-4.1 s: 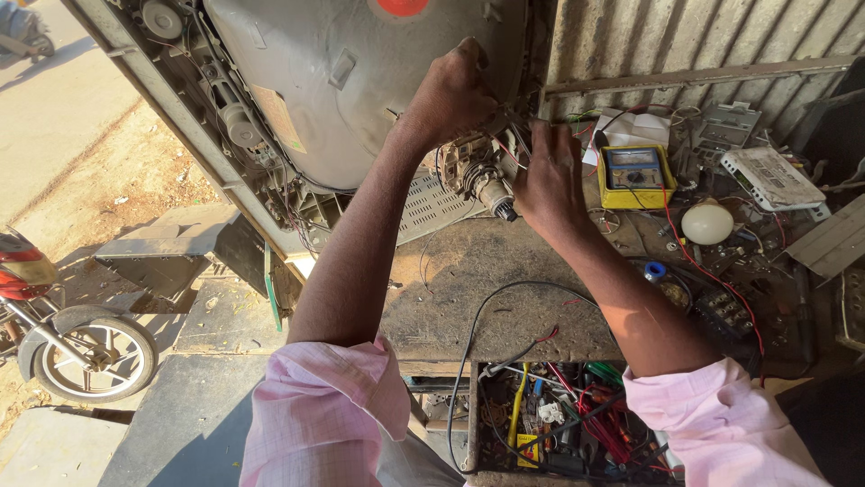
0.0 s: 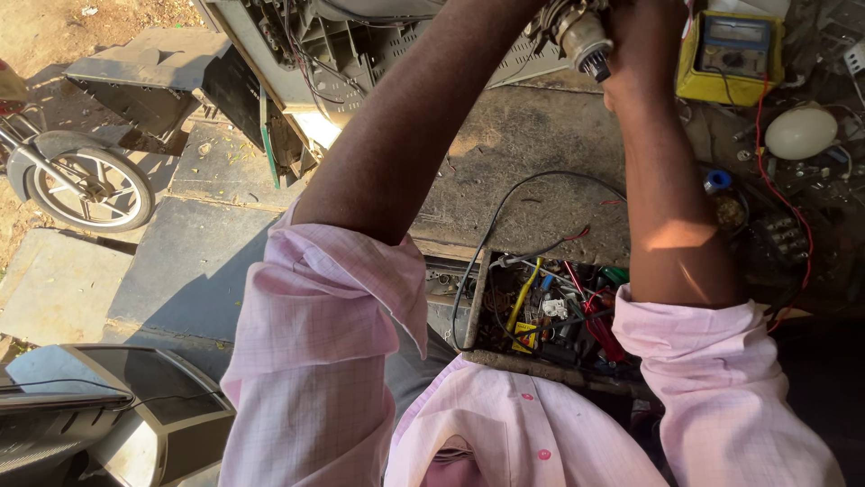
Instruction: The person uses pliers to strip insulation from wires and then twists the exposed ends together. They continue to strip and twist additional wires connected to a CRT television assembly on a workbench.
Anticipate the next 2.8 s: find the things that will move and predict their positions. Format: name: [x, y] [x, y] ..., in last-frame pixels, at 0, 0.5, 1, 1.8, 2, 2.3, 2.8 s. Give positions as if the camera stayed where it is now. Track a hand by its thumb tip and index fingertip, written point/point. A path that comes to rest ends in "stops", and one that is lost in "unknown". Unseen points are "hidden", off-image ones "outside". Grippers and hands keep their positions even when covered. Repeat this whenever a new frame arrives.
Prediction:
small pliers: hidden hidden [618, 225] [575, 297] stops
right hand: outside outside [633, 252]/[634, 251] [607, 328]/[612, 309] [631, 267]/[641, 249] [664, 46]/[669, 16] outside

